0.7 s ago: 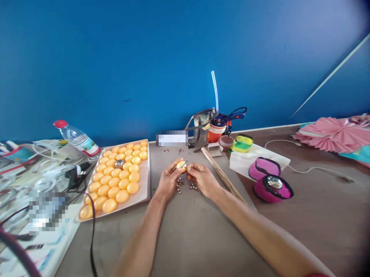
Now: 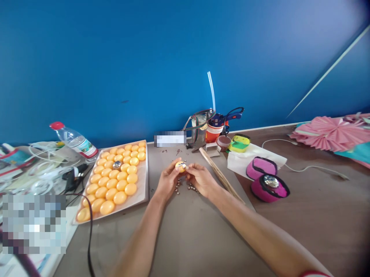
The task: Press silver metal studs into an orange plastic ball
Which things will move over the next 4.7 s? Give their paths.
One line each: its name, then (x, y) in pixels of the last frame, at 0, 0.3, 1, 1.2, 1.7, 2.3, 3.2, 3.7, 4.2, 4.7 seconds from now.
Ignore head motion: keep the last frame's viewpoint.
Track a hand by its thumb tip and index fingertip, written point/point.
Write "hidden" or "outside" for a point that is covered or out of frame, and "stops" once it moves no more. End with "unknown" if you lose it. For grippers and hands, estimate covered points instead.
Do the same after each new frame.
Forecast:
orange plastic ball with silver studs: (180, 167) (175, 163) (175, 163) (173, 162) (171, 162) (174, 163) (175, 163) (178, 164) (180, 166) (181, 166)
left hand: (179, 167)/(180, 159) (171, 164)/(173, 155) (174, 165)/(174, 156) (171, 164)/(172, 155) (170, 163)/(171, 154) (173, 164)/(173, 155) (175, 165)/(173, 157) (178, 168)/(176, 159) (182, 170)/(179, 161) (183, 170)/(180, 161)
right hand: (186, 167)/(190, 169) (187, 174)/(185, 175) (186, 178)/(183, 180) (188, 173)/(182, 173) (191, 170)/(185, 171) (187, 169)/(187, 166) (185, 169)/(185, 165) (187, 167)/(188, 166) stops

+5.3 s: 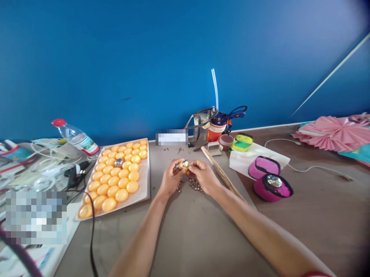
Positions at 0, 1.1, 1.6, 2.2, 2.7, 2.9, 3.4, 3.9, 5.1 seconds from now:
orange plastic ball with silver studs: (184, 165) (179, 161) (179, 161) (182, 164) (183, 164) (183, 165) (184, 164) (176, 160) (179, 162)
left hand: (187, 171)/(183, 161) (179, 166)/(176, 156) (179, 166)/(176, 156) (182, 169)/(180, 158) (183, 169)/(181, 159) (184, 169)/(182, 159) (184, 169)/(182, 159) (175, 165)/(174, 154) (178, 165)/(178, 157)
right hand: (187, 166)/(190, 168) (191, 176)/(190, 177) (190, 164)/(191, 163) (189, 165)/(191, 166) (188, 166)/(190, 166) (188, 166)/(191, 167) (189, 165)/(192, 164) (188, 177)/(188, 176) (189, 169)/(183, 160)

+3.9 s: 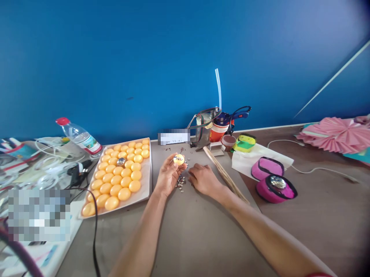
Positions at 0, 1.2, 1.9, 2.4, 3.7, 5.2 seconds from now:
left hand: (178, 164)/(177, 154) (181, 165)/(180, 156) (182, 165)/(180, 157) (185, 167)/(182, 158) (183, 168)/(183, 158) (182, 167)/(182, 157)
right hand: (190, 176)/(191, 176) (192, 169)/(186, 160) (190, 171)/(182, 159) (190, 171)/(182, 165) (193, 165)/(194, 167) (194, 163)/(196, 165)

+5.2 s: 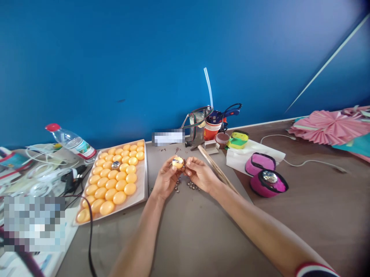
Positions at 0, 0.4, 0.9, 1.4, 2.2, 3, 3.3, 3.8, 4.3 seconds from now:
orange plastic ball with silver studs: (177, 163) (171, 160) (171, 159) (171, 159) (175, 163) (177, 164) stops
left hand: (176, 167)/(176, 158) (169, 165)/(170, 154) (170, 164)/(170, 154) (169, 163)/(170, 154) (173, 166)/(175, 158) (175, 168)/(176, 159) (175, 168)/(176, 159) stops
right hand: (187, 163)/(190, 165) (183, 179)/(182, 176) (186, 176)/(186, 175) (190, 172)/(187, 173) (186, 164)/(188, 166) (184, 166)/(187, 166) stops

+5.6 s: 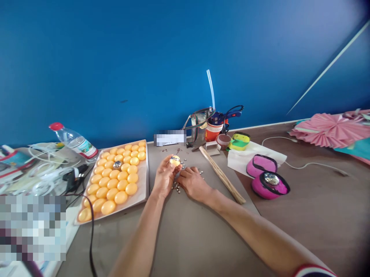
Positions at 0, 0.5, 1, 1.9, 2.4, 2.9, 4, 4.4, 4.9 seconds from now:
left hand: (174, 165)/(172, 156) (170, 162)/(173, 156) (172, 164)/(174, 155) (180, 168)/(179, 160) (180, 168)/(179, 160) (181, 169)/(179, 161) (175, 166)/(175, 157) (174, 165)/(175, 156) (171, 162)/(174, 155)
right hand: (180, 182)/(180, 186) (189, 167)/(184, 166) (189, 162)/(189, 163) (185, 167)/(184, 169) (186, 168)/(185, 170) (186, 168)/(184, 172) (190, 165)/(188, 164) (188, 176)/(187, 176) (182, 180)/(184, 178)

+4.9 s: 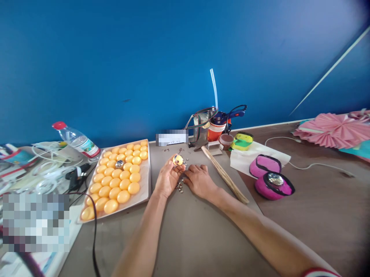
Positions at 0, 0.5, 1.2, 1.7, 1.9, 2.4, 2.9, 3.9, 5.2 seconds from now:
orange plastic ball with silver studs: (177, 160) (177, 160) (177, 160) (177, 161) (177, 161) (178, 161) (180, 161) (183, 164) (184, 165)
left hand: (173, 161)/(177, 155) (173, 161)/(176, 155) (173, 162)/(176, 155) (174, 162)/(176, 155) (173, 161)/(175, 154) (174, 162)/(177, 155) (177, 163)/(179, 157) (182, 166)/(182, 158) (185, 169)/(184, 160)
right hand: (185, 179)/(186, 177) (185, 182)/(185, 184) (188, 179)/(187, 182) (192, 175)/(189, 175) (192, 173)/(190, 174) (192, 163)/(189, 163) (193, 163)/(194, 164) (188, 166)/(189, 167) (188, 166)/(192, 168)

